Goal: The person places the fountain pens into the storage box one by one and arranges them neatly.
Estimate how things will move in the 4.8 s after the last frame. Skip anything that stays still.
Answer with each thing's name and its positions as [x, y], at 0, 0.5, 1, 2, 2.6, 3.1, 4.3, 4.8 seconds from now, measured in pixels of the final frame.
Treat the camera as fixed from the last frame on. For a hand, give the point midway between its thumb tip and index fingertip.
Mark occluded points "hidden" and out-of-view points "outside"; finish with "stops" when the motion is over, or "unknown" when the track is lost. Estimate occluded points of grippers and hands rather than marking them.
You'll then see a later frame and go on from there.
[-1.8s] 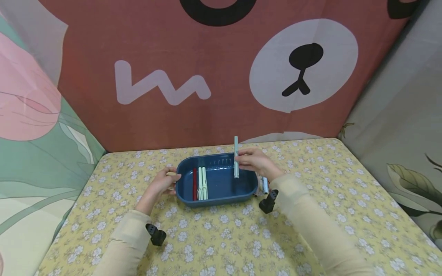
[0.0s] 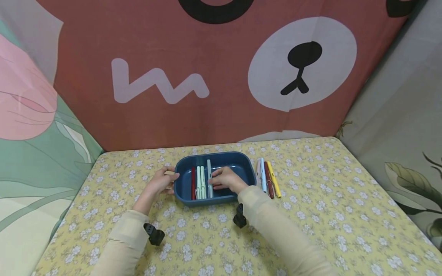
right hand: [211, 179] [209, 182] [209, 184] [210, 182] [218, 168] [243, 150] [274, 163] [276, 168]

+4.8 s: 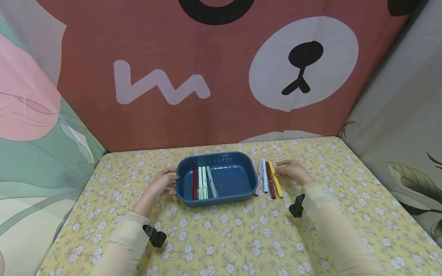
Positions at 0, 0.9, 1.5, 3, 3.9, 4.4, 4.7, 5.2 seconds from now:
yellow fountain pen: [276, 179] [276, 179] [277, 179] [277, 161] [256, 153] [240, 158] [233, 163] [224, 173]
right hand: [278, 168] [276, 173] [275, 173] [278, 154] [259, 145] [241, 150] [234, 156] [225, 165]

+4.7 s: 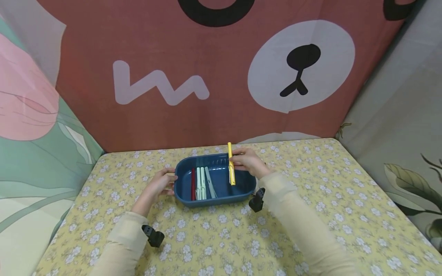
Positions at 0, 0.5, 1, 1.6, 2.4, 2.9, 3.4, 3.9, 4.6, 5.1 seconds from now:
yellow fountain pen: [231, 163] [223, 173] [219, 178] [212, 181] stops
right hand: [232, 156] [224, 166] [219, 173] [213, 177] [213, 179] [213, 180] [216, 175] [222, 165] [244, 153] [260, 155]

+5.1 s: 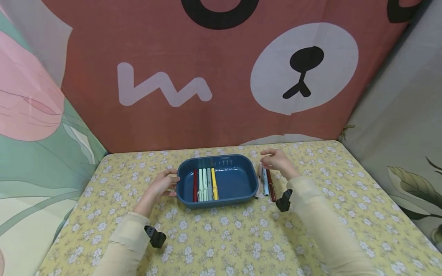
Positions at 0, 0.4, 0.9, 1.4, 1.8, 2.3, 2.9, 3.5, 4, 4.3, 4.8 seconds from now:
dark red fountain pen: [271, 184] [271, 184] [271, 184] [271, 184] [271, 182] [271, 182] [272, 178] [272, 167] [263, 161] [252, 159] [235, 164]
right hand: [263, 157] [269, 162] [272, 172] [272, 175] [269, 176] [271, 176] [271, 172] [273, 160] [266, 153] [255, 153] [236, 157]

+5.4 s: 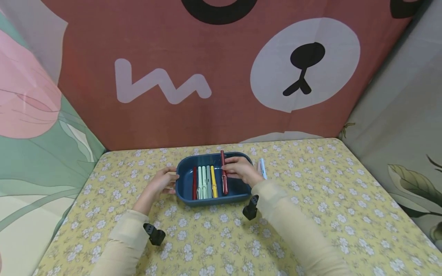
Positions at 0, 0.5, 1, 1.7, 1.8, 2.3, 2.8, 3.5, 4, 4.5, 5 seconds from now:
dark red fountain pen: [224, 172] [220, 176] [219, 178] stops
right hand: [225, 165] [221, 170] [220, 174] [218, 176] [218, 176] [219, 178] [219, 178] [225, 165] [246, 154] [260, 156] [266, 161]

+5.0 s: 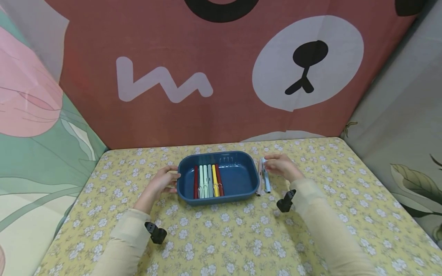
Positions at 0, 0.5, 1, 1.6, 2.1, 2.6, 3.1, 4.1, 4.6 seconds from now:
light blue fountain pen: [266, 176] [266, 176] [266, 176] [266, 175] [266, 175] [267, 174] [269, 168] [261, 155] [250, 158]
right hand: [267, 161] [269, 166] [269, 169] [267, 171] [267, 171] [267, 169] [271, 163] [264, 150] [253, 152]

